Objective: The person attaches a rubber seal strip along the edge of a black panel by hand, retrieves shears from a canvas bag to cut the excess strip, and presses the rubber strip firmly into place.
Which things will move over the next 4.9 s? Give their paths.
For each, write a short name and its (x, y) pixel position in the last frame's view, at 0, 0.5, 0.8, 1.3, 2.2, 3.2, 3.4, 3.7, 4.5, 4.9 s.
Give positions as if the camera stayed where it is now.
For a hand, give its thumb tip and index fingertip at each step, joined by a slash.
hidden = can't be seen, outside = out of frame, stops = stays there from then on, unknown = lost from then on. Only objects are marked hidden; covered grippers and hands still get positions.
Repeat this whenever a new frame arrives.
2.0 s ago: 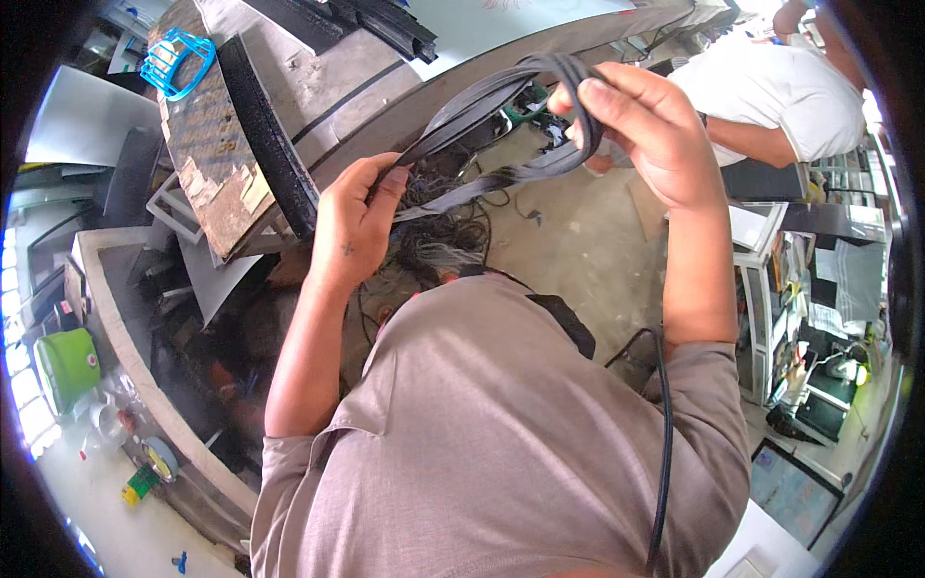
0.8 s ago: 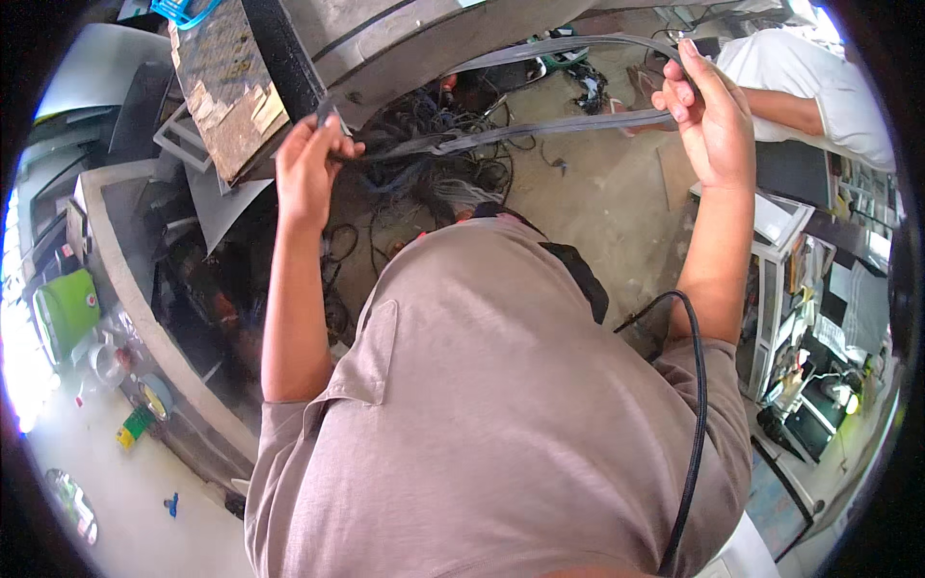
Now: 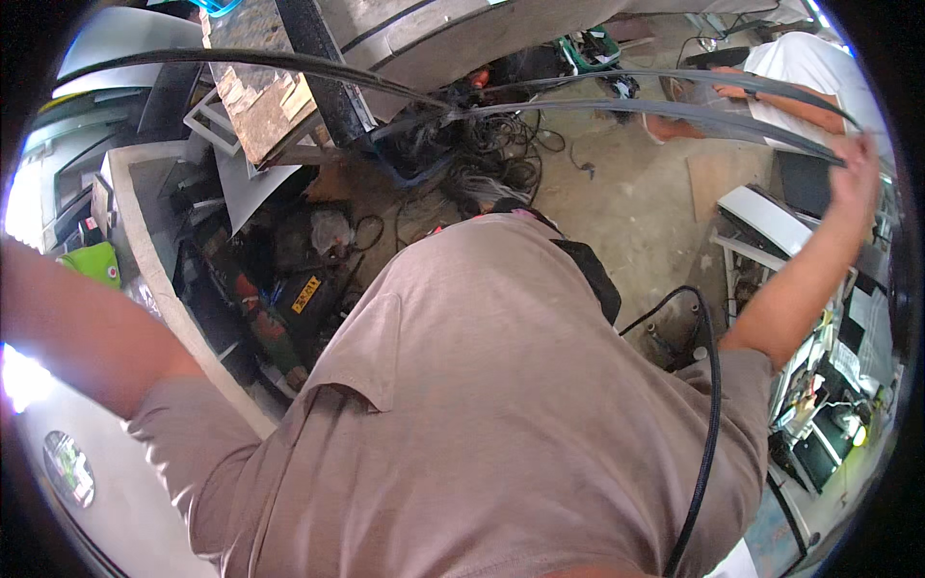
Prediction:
black rubber seal strip: (470, 110) (531, 172) (449, 137) (480, 152) (423, 36) (474, 82) (492, 96) (423, 148) (460, 100) (631, 91)

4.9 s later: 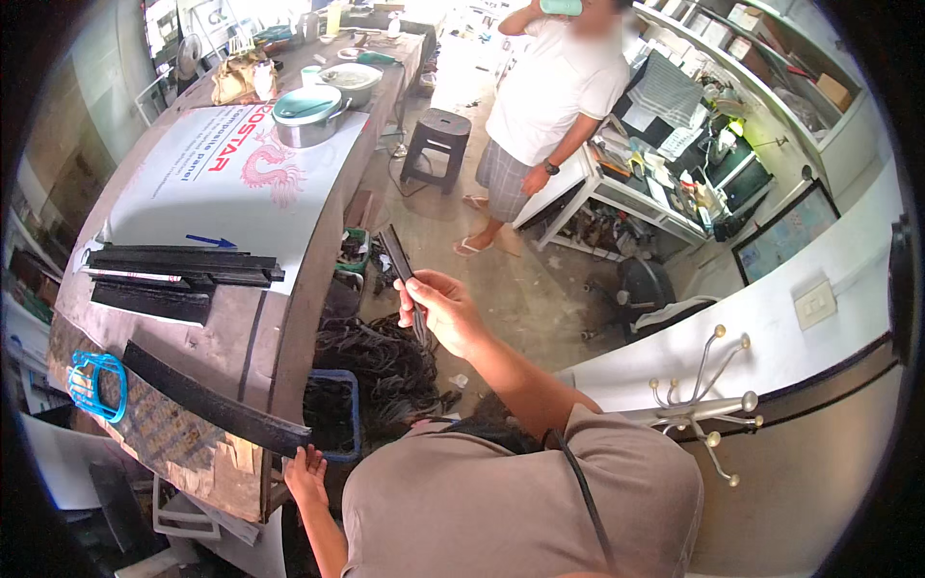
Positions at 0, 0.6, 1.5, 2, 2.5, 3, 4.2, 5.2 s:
black rubber seal strip: (406, 277) (372, 285) (363, 340) (350, 341) (333, 352) (267, 359) (374, 324) (349, 392)
long black panel: (210, 402) (210, 402) (212, 397) (224, 454) (218, 454) (229, 494) (261, 401) (281, 386)
left hand: (298, 448)/(302, 448) (323, 471)/(323, 475) (273, 420)/(276, 423) (303, 514)/(302, 521) (317, 505)/(280, 525) outside (318, 411)/(315, 416) (283, 402)/(290, 401)
right hand: (414, 283)/(398, 286) (381, 291)/(367, 300) (344, 388)/(370, 373) (338, 376)/(361, 368) (332, 390)/(349, 378) (270, 379)/(230, 356) (361, 304)/(350, 344) (349, 388)/(352, 398)

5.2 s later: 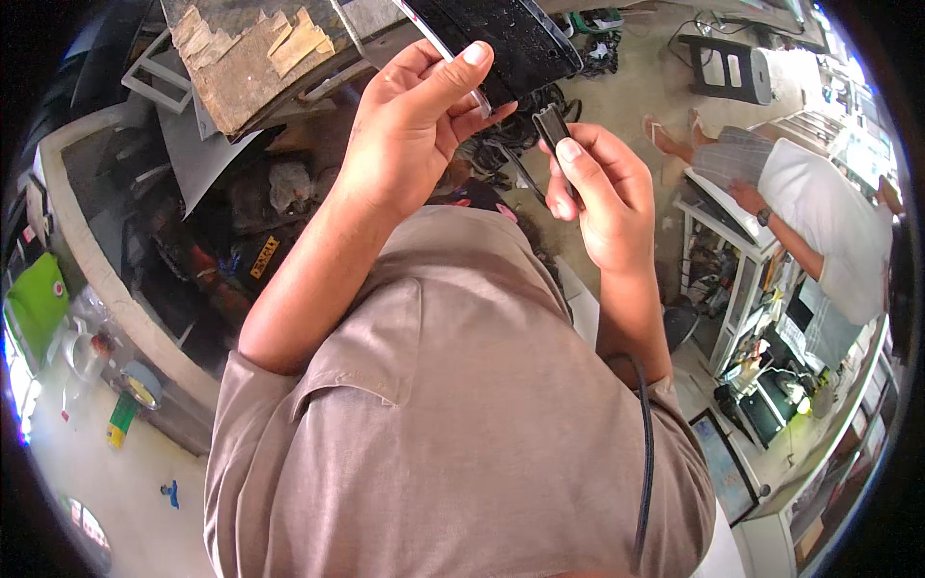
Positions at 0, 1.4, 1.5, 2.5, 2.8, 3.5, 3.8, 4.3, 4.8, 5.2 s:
black rubber seal strip: (556, 142) (547, 124) (546, 125) (548, 130) (547, 130) (548, 137) (550, 138) (542, 136) (530, 86) outside
long black panel: (484, 26) (507, 27) (506, 27) (503, 38) (503, 39) (505, 38) (505, 42) (492, 43) outside hidden
left hand: (476, 46)/(479, 56) (493, 45)/(488, 40) (492, 45)/(487, 41) (505, 64)/(497, 56) (506, 69)/(500, 55) (508, 68)/(503, 56) (509, 72)/(503, 59) (517, 82)/(500, 65) (468, 9)/(472, 26) outside
right hand: (569, 141)/(543, 147) (554, 126)/(539, 140) (554, 126)/(539, 140) (554, 124)/(537, 142) (557, 122)/(539, 138) (559, 121)/(538, 130) (558, 127)/(540, 137) (549, 112)/(534, 132) (548, 90)/(526, 78) outside

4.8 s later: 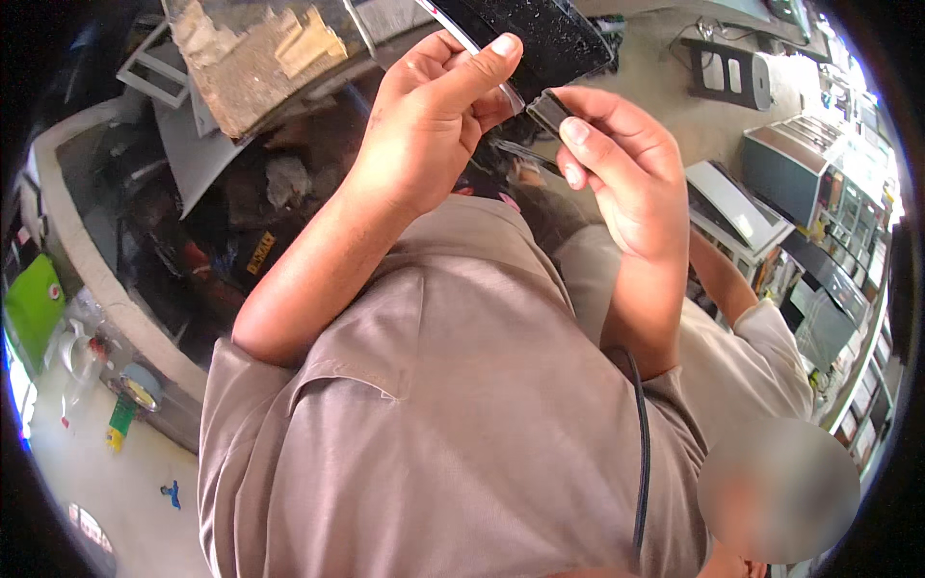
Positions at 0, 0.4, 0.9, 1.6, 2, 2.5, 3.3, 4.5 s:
black rubber seal strip: (554, 118) (642, 48) (601, 58) (573, 75) (578, 99) (592, 105) stops
long black panel: (532, 26) outside outside outside outside (559, 15) stops
left hand: (501, 38)/(502, 55) outside (424, 62)/(433, 45) (438, 61)/(440, 50) outside/(457, 16) (521, 8)/(513, 16) outside/(526, 7) outside/(521, 7)
right hand: (571, 126)/(550, 110) (689, 81)/(661, 33) (634, 71)/(613, 43) (594, 84)/(576, 68) (590, 110)/(561, 75) (611, 122)/(607, 114) (616, 123)/(612, 122) (621, 123)/(608, 121)

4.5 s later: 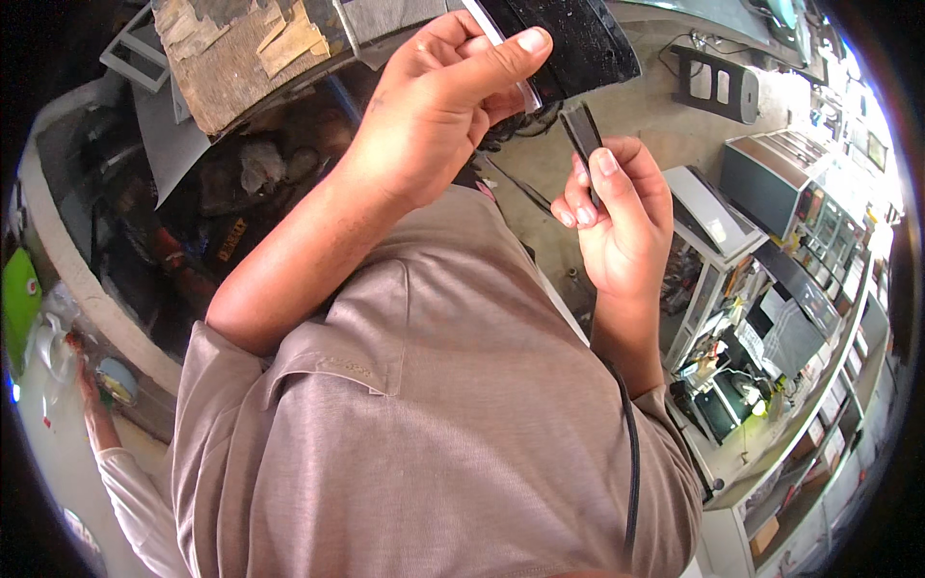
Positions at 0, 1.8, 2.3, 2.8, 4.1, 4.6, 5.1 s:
black rubber seal strip: (584, 137) (667, 169) hidden hidden hidden hidden hidden
long black panel: (556, 32) outside stops
black rubber seal strip: hidden hidden hidden hidden (681, 202) (741, 296) (731, 232)
left hand: (532, 19)/(523, 26) (386, 15)/outside (442, 33)/outside outside (593, 223)/(622, 148) (760, 287)/(752, 248) (647, 200)/(651, 193)
right hand: (609, 155)/(596, 151) (696, 174)/(679, 171) unknown

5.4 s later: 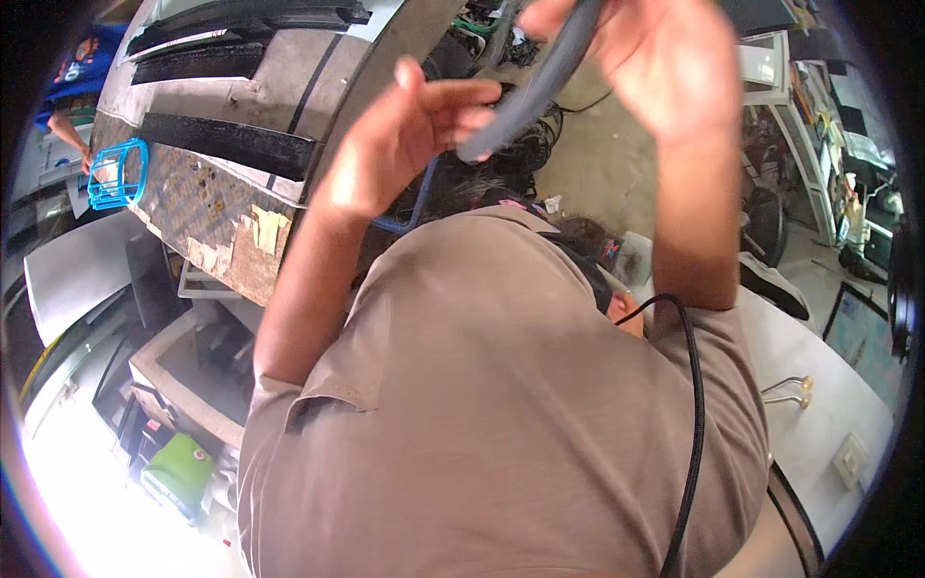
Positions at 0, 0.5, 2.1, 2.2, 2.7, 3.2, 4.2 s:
black rubber seal strip: (542, 84) (387, 97) (483, 84) (506, 46) (501, 156) (419, 102) (369, 126)
left hand: (435, 70)/(495, 88) (313, 140)/(316, 194) unknown
right hand: outside (457, 104)/(435, 97) outside outside (663, 71)/(659, 73) (456, 128)/(472, 163) (472, 171)/(472, 188)

